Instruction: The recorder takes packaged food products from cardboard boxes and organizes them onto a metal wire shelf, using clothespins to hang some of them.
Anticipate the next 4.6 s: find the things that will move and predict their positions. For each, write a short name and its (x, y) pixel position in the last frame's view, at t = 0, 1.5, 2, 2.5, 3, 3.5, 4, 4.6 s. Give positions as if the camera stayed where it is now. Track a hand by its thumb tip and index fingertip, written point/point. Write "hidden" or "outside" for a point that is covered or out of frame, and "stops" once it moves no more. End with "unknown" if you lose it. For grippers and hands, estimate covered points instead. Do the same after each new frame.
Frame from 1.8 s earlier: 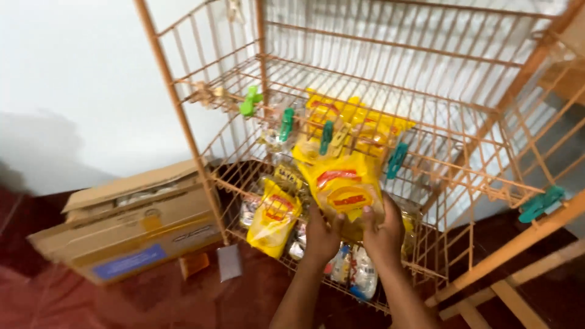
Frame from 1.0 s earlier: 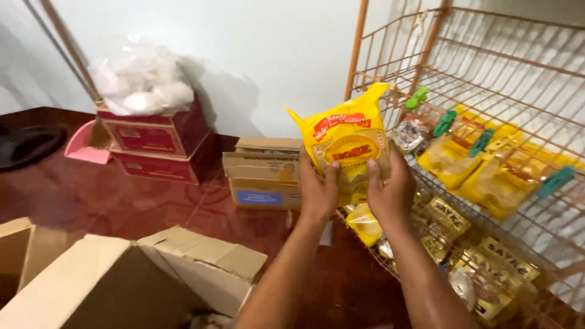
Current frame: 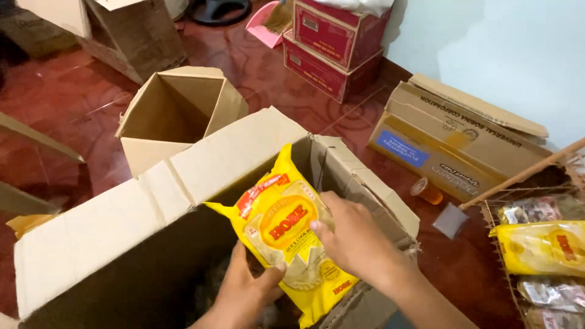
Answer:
yellow Hobe noodle pack: (291, 236) (302, 254) (311, 267) stops
left hand: (284, 261)/(264, 225) (288, 205)/(287, 207) (392, 135)/(386, 131) outside outside outside outside outside
right hand: (313, 223)/(321, 204) (289, 200)/(296, 192) (419, 136)/(410, 122) outside outside outside outside outside

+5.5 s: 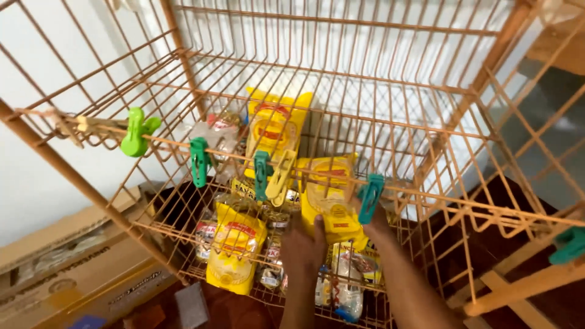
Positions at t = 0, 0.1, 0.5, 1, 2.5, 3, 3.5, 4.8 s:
left hand: (318, 215)/(302, 214) (320, 215)/(301, 214) (326, 219)/(294, 210) (331, 213)/(306, 203) unknown
right hand: (352, 194)/(356, 196) (351, 194)/(356, 197) (362, 197)/(363, 195) (360, 206)/(361, 211) outside unknown

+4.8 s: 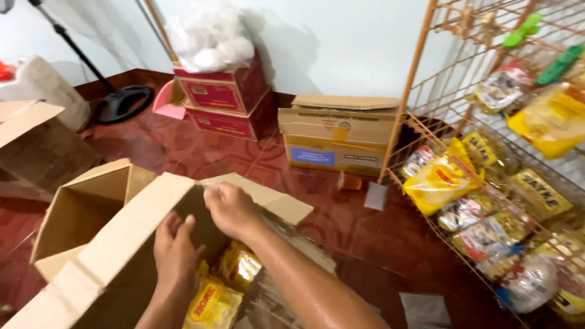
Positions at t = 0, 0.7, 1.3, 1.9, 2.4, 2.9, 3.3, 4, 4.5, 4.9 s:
yellow Hobe noodle pack: (553, 119) (553, 119) (553, 119) (553, 119) (568, 131) (557, 168) (553, 167) (540, 170) (538, 150) (491, 142)
left hand: (191, 221)/(178, 215) (423, 97)/(405, 90) (515, 146)/(511, 148) (533, 151)/(529, 138) (552, 145)/(533, 116) (545, 161)/(531, 132) (545, 166)/(529, 148) (542, 160)/(528, 148) (540, 153)/(520, 131) (490, 159)/(467, 134)
right hand: (208, 193)/(210, 198) (454, 85)/(446, 90) (560, 140)/(568, 146) (553, 153)/outside outside outside (584, 170)/outside (568, 173)/(566, 175) (573, 152)/outside (523, 151)/(538, 139)

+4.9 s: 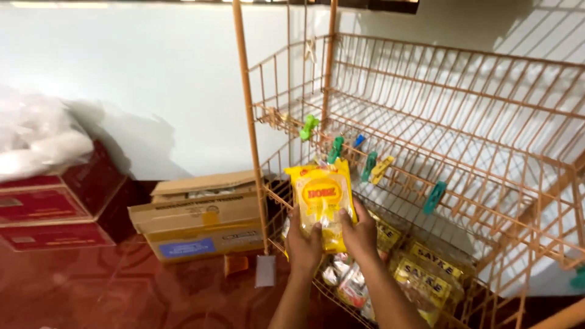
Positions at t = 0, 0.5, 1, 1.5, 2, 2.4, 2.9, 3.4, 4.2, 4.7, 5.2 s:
yellow Hobe noodle pack: (322, 203) (265, 208) (84, 246) hidden hidden hidden hidden hidden hidden hidden hidden
left hand: (318, 224)/(297, 203) (258, 229)/(232, 213) (100, 280)/(39, 265) unknown
right hand: (341, 209)/(349, 196) (289, 213)/(296, 196) (157, 228)/(165, 199) outside outside outside outside outside (312, 174)/(308, 174) (338, 179)/(339, 186) (328, 169)/(335, 172)

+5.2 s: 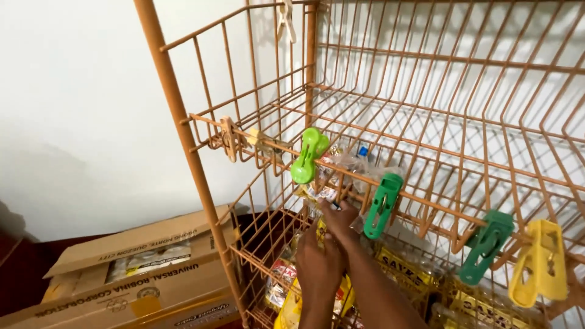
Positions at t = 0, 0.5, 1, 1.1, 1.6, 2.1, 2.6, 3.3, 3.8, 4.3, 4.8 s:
clear noodle packet with red label: (322, 187) (318, 221) (322, 208) (322, 209) (333, 225) (390, 294) outside hidden hidden hidden hidden
vermicelli packet with blue ends: (356, 169) (350, 181) (347, 175) (347, 176) (365, 222) (388, 253) (360, 301) hidden hidden hidden hidden
left hand: (327, 233)/(313, 222) (328, 232)/(292, 220) (333, 235)/(306, 210) (329, 236)/(301, 209) (335, 240)/(314, 215) (365, 292)/(332, 256) outside unknown
right hand: (320, 200)/(329, 202) (353, 200)/(361, 200) (332, 193)/(336, 185) (338, 196)/(345, 187) (359, 238)/(372, 226) (384, 266)/(404, 243) (351, 325)/(375, 283) unknown

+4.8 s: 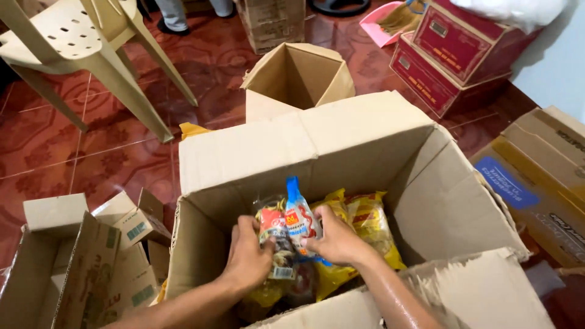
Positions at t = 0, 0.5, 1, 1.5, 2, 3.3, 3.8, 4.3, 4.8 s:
clear noodle packet with red label: (275, 239) (258, 234) hidden hidden hidden hidden hidden hidden hidden
vermicelli packet with blue ends: (300, 224) (302, 226) (304, 239) hidden hidden hidden hidden hidden hidden
left hand: (271, 238)/(256, 226) (265, 242)/(249, 223) (295, 209)/(278, 193) (452, 163)/(434, 138) outside outside outside outside outside
right hand: (303, 242)/(315, 218) (304, 243)/(316, 223) (325, 194)/(331, 185) (529, 179)/(510, 158) outside outside outside outside outside

